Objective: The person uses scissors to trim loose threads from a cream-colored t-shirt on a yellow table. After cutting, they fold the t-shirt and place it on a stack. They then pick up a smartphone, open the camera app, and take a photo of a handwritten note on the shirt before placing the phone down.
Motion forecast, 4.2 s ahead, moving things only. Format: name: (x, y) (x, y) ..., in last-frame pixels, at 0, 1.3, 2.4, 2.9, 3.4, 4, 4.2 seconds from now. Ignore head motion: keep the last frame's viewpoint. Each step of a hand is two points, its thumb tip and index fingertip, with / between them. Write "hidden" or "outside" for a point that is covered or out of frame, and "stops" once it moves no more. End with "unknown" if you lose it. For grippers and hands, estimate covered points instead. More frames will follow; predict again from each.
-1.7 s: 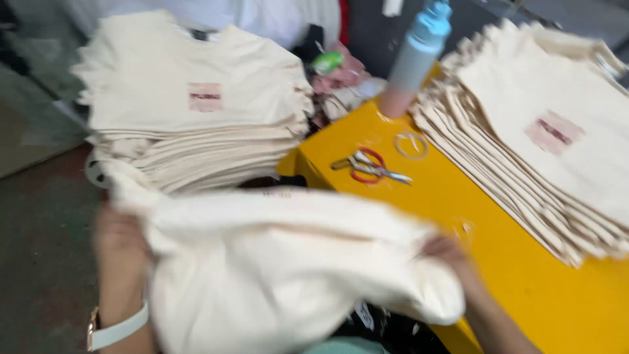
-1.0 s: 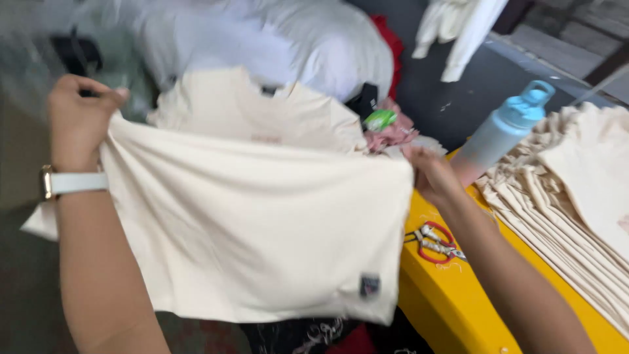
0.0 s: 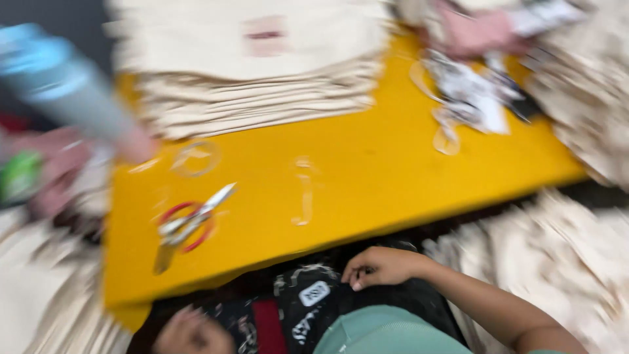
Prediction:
cream FUBU t-shirt: (565, 270) outside outside (602, 233) (462, 73) (388, 165) (381, 170)
right hand: (353, 288)/(343, 284) (563, 253)/(569, 235) (539, 286)/(589, 292) outside outside (517, 157)/(516, 149) (475, 144)/(493, 124)

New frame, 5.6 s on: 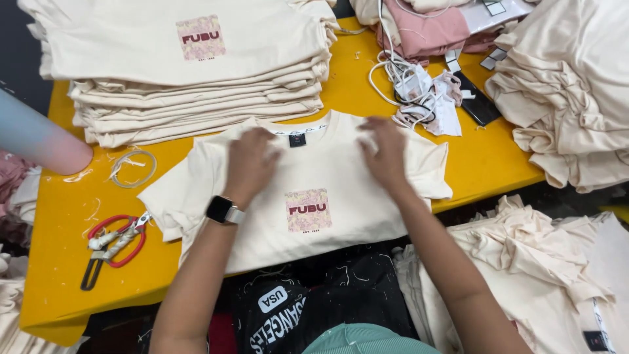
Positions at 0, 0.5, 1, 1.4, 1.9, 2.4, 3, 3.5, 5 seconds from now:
white handwritten note with pink fabric tie: (445, 115) (445, 115) (445, 115) (443, 113) (392, 1) (361, 181) (355, 175) (348, 172) (366, 165)
black smartphone: (475, 99) (475, 99) (475, 99) (475, 99) (475, 99) (475, 99) (475, 99) (475, 99) (464, 90)
left hand: (278, 153)/(275, 138) (302, 172)/(293, 150) (304, 169)/(294, 149) (302, 169)/(294, 149) (297, 172)/(292, 150) (299, 172)/(294, 151) (334, 153)/(330, 148) (342, 168)/(328, 152) (346, 162)/(340, 146)
right hand: (359, 140)/(361, 128) (432, 131)/(434, 121) (463, 107)/(485, 97) (450, 121)/(467, 122) (404, 20)/outside (388, 195)/(385, 161) (381, 172)/(384, 164) (363, 168)/(371, 157) (465, 105)/(480, 84)

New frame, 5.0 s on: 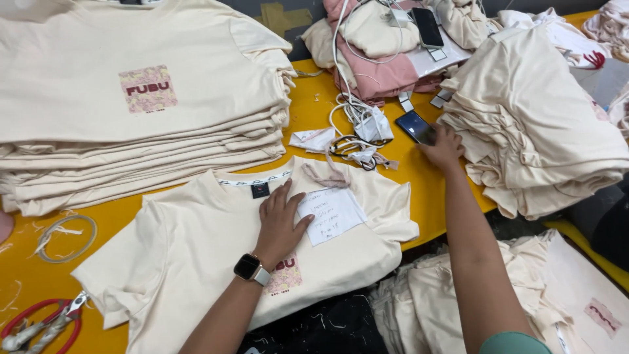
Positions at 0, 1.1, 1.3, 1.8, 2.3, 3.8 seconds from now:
black smartphone: (418, 129) (419, 133) (417, 132) (418, 132) (419, 134) (275, 190)
left hand: (310, 215)/(303, 197) (307, 221)/(306, 203) (307, 222)/(306, 204) (307, 221)/(306, 204) (306, 219)/(304, 195) (271, 199)/(265, 173)
right hand: (420, 145)/(432, 125) (438, 157)/(444, 141) (430, 155)/(431, 139) (437, 154)/(439, 141) (422, 152)/(445, 131) (287, 208)/(294, 183)

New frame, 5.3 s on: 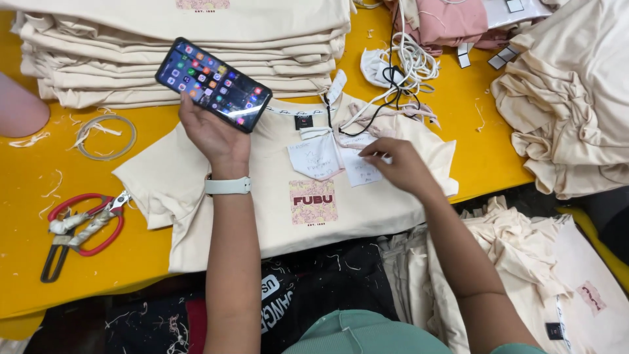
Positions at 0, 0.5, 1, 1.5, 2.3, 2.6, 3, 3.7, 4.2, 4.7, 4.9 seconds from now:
white handwritten note with black and white cords: (314, 157) (311, 160) (301, 159) (295, 167) (286, 172) (285, 173) (287, 168) (277, 162) (277, 164) stops
black smartphone: (213, 86) (220, 89) (213, 88) (212, 90) (214, 88) (219, 87) (232, 83) (250, 88) (249, 95) (243, 105) (244, 105)
left hand: (183, 93)/(191, 77) (189, 94)/(200, 82) (183, 94)/(190, 79) (184, 95)/(192, 81) (188, 93)/(197, 76) (192, 94)/(202, 76) (234, 96)/(212, 84) (235, 99)/(222, 86) (221, 90)/(226, 94) (254, 85)/(234, 90) (239, 78)/(231, 88)
right hand: (366, 160)/(362, 153) (331, 155)/(318, 139) (323, 174)/(316, 153) (329, 186)/(319, 170) (308, 157)/(303, 155) (302, 182)/(287, 133) (288, 151)/(287, 144) (282, 193)/(272, 170) (288, 170)/(287, 172) (282, 171)/(280, 175) (284, 175)/(280, 165)

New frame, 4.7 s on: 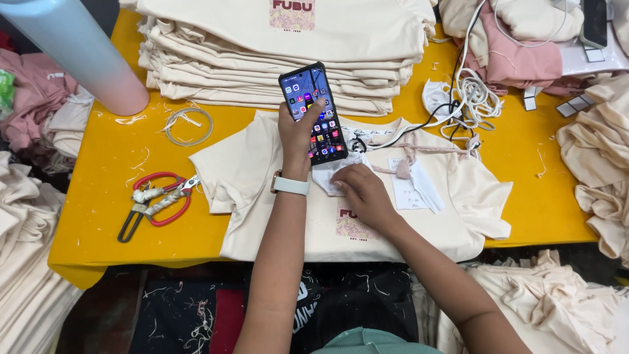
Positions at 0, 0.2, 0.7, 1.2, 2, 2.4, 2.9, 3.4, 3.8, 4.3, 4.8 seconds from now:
white handwritten note with black and white cords: (336, 172) (334, 174) (343, 182) (351, 171) (352, 170) (380, 169) (380, 169) (380, 169) (365, 155) (348, 158) (340, 162)
black smartphone: (313, 114) (314, 114) (284, 108) (284, 171) (295, 183) (332, 190) (353, 187) (332, 181) (320, 180) (271, 171) (278, 182)
left hand: (328, 97)/(307, 100) (316, 90)/(305, 98) (253, 106)/(267, 96) (259, 196)/(268, 160) (290, 220)/(276, 175) (331, 229)/(317, 177) (347, 229)/(338, 176) (332, 226)/(318, 171) (318, 226)/(305, 170) (281, 218)/(255, 163) (282, 227)/(261, 172)
right hand: (335, 180)/(332, 183) (334, 184)/(332, 175) (344, 174)/(335, 171) (341, 170)/(333, 168) (346, 178)/(344, 167) (379, 200)/(377, 193) (388, 208)/(387, 205) (370, 207)/(366, 200) (324, 176)/(326, 168) (323, 191)/(319, 174) (333, 172)/(327, 171)

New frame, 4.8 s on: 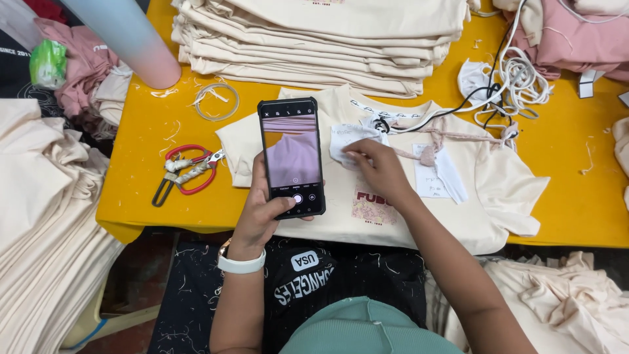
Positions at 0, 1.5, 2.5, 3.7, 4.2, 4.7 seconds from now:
white handwritten note with black and white cords: (352, 143) (355, 139) (351, 148) (369, 149) (340, 135) (343, 139)
black smartphone: (292, 158) (304, 163) (300, 171) (324, 173) (368, 166) (374, 169)
left hand: (293, 202)/(276, 148) (307, 205)/(291, 151) (304, 213)/(286, 158) (321, 215)/(309, 163) (367, 209)/(358, 153) (370, 213)/(362, 158)
right hand: (350, 152)/(344, 151) (343, 151)/(343, 146) (343, 140)/(336, 155) (389, 148)/(379, 135) (367, 169)/(374, 166) (371, 185)/(385, 148)

